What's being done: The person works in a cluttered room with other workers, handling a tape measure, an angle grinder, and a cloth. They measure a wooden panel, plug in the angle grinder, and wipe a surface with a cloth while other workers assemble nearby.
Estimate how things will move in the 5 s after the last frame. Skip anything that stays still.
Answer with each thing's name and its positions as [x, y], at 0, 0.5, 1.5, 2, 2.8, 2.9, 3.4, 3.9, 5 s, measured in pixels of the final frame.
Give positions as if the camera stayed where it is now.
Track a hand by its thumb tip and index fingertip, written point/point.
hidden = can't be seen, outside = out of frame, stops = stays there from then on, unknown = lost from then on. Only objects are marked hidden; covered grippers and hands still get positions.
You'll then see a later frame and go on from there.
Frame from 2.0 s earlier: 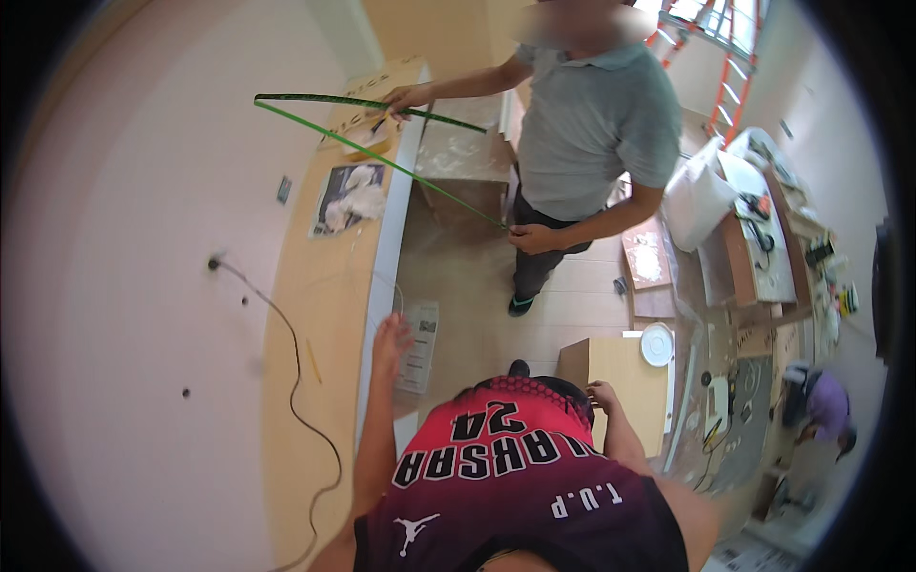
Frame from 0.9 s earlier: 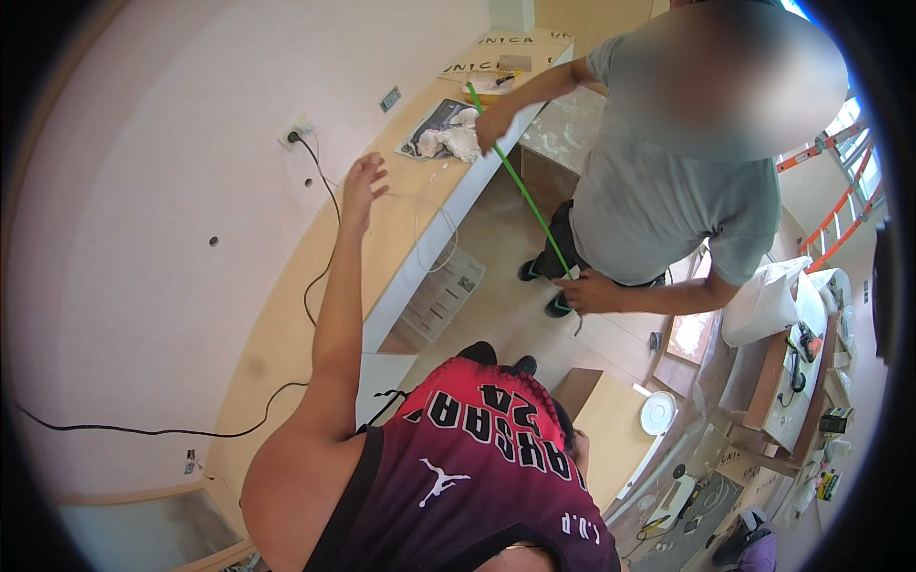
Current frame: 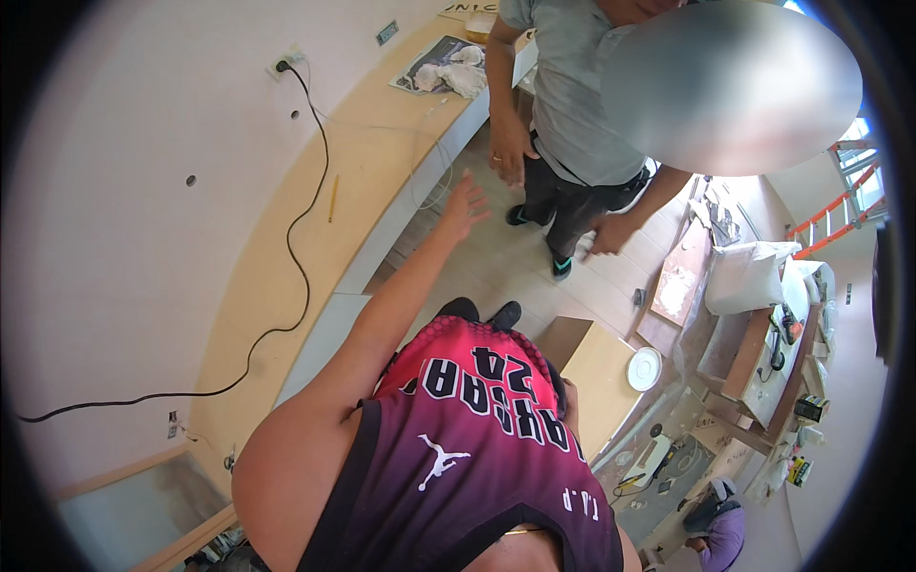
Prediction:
left hand: [471, 175]/[476, 184] [402, 333]/[403, 340] [435, 442]/[436, 440] [512, 419]/[508, 413] [467, 415]/[464, 412] [461, 410]/[460, 411] [430, 430]/[439, 429] [471, 458]/[478, 450] [561, 506]/[557, 501]
right hand: [556, 379]/[553, 378] [550, 345]/[546, 341] [449, 313]/[458, 315] [386, 328]/[392, 324] [364, 478]/[364, 473] [362, 486]/[362, 482] [408, 534]/[412, 532] [437, 559]/[441, 555] outside/[592, 570]

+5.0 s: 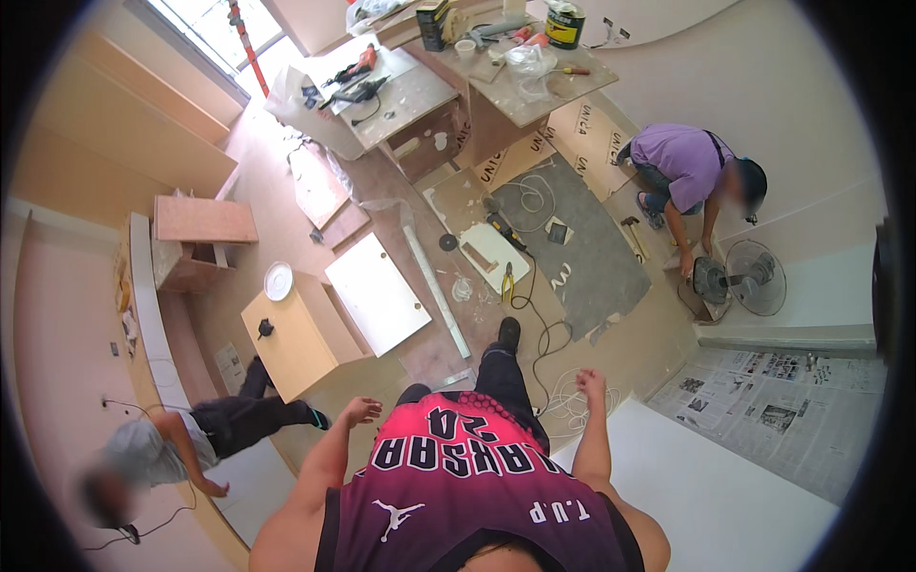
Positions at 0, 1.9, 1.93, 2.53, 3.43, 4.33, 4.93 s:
left hand: [383, 406]/[385, 406] [554, 182]/[553, 186] [555, 180]/[554, 184] [560, 177]/[559, 183] [589, 151]/[579, 165] [598, 112]/[592, 122] [600, 71]/[601, 73]
right hand: [580, 376]/[580, 372] [665, 164]/[661, 163] [665, 158]/[661, 157] [637, 95]/[633, 96] [608, 70]/[605, 73] [555, 19]/[555, 24] outside

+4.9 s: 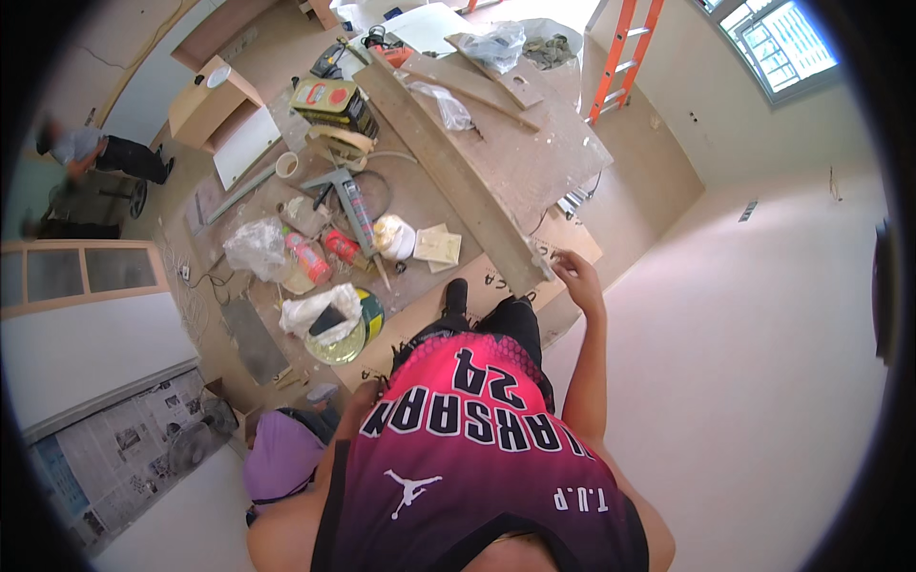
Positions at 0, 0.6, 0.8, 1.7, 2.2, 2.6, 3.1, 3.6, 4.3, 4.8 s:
small clear plastic bag: [447, 107] [420, 104] [436, 105] [533, 118] stops
green and yellow can topped with rag and scraper: [338, 323] [338, 323] [338, 323] [338, 323] [338, 323] [338, 323] [350, 330] [354, 324] [313, 353] [251, 313]
white glue bottle: [394, 237] [394, 237] [394, 237] [394, 237] [394, 237] [394, 237] [402, 247] [384, 295] [313, 358] [287, 331]
left hand: [383, 381]/[390, 384] [459, 417]/[462, 415] [472, 410]/[474, 411] [490, 415]/[491, 414] [433, 387]/[418, 385] [398, 351]/[344, 349] [344, 346]/[336, 338] [353, 334]/[341, 323] [315, 360]/[303, 337] [249, 323]/[259, 309]
right hand: [556, 266]/[557, 253] [422, 151]/[420, 132] [445, 135]/[447, 135] [551, 141]/[552, 121] [483, 253]/[473, 220] [436, 251]/[439, 199] [413, 253]/[422, 205] [420, 298]/[411, 245] [365, 350]/[354, 302] [327, 329]/[311, 288]

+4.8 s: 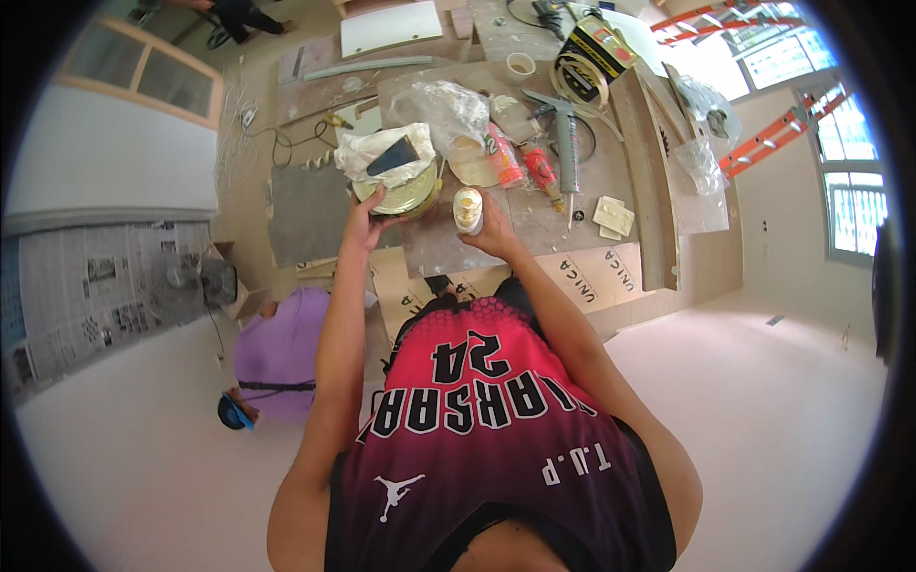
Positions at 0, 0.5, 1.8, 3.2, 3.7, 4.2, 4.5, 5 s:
green and yellow can topped with rag and scraper: [395, 176] [398, 155] [374, 163] [404, 150] stops
gray caulking gun: [567, 143] [567, 143] [531, 126] [567, 158] stops
left hand: [378, 186]/[385, 180] [376, 162]/[386, 160] [330, 165]/[347, 167] [353, 366]/[357, 365] [279, 323]/[280, 321] [170, 271]/[168, 261] [236, 252]/[239, 241] [303, 242]/[320, 241]
right hand: [462, 234]/[472, 186] [466, 238]/[477, 188] [531, 159]/[546, 131] [589, 121]/[592, 108] [562, 104]/[567, 87] [536, 115]/[536, 106] [559, 135]/[563, 132] [376, 57]/[398, 54]

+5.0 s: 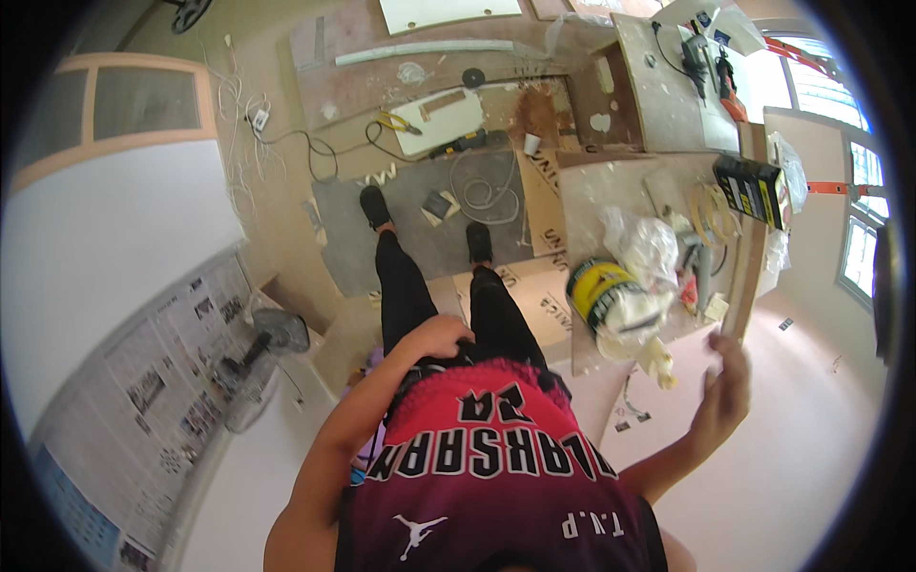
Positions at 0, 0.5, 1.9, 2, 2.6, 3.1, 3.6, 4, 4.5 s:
gray angle grinder with cord: [464, 143] [464, 143] [167, 157] [108, 174] hidden hidden [60, 128] [67, 99] hidden
left hand: [453, 347]/[470, 342] [464, 180]/[457, 161] [205, 213]/[215, 181] [139, 219]/[152, 182] unknown
right hand: [706, 372]/[713, 350] [452, 302]/[458, 284] [295, 335]/[295, 333] [324, 317]/[330, 306] [374, 78]/[378, 79] unknown

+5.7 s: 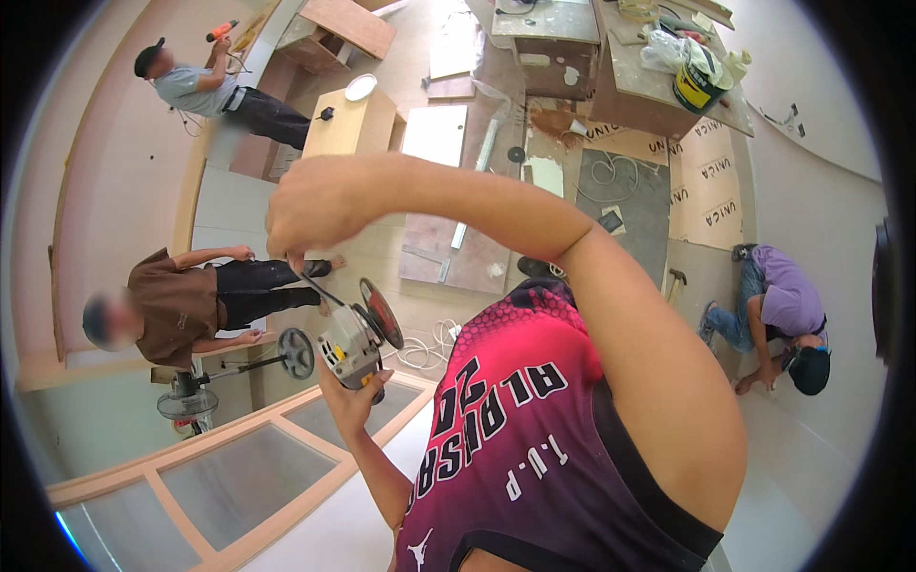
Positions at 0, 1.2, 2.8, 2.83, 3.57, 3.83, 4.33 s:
gray angle grinder with cord: [356, 355] [249, 417] [295, 389] [289, 391] [234, 397] [227, 400] [223, 444]
left hand: [387, 373]/[338, 340] [257, 417]/[232, 400] [296, 388]/[291, 381] [288, 389]/[285, 381] [239, 394]/[242, 393] [227, 395]/[233, 398] [227, 432]/[237, 442]
right hand: [304, 262]/[308, 250] [445, 311]/[433, 307] [364, 365]/[331, 351] [357, 373]/[329, 359] [233, 380]/[229, 373] [205, 380]/[218, 387] [211, 428]/[212, 454]

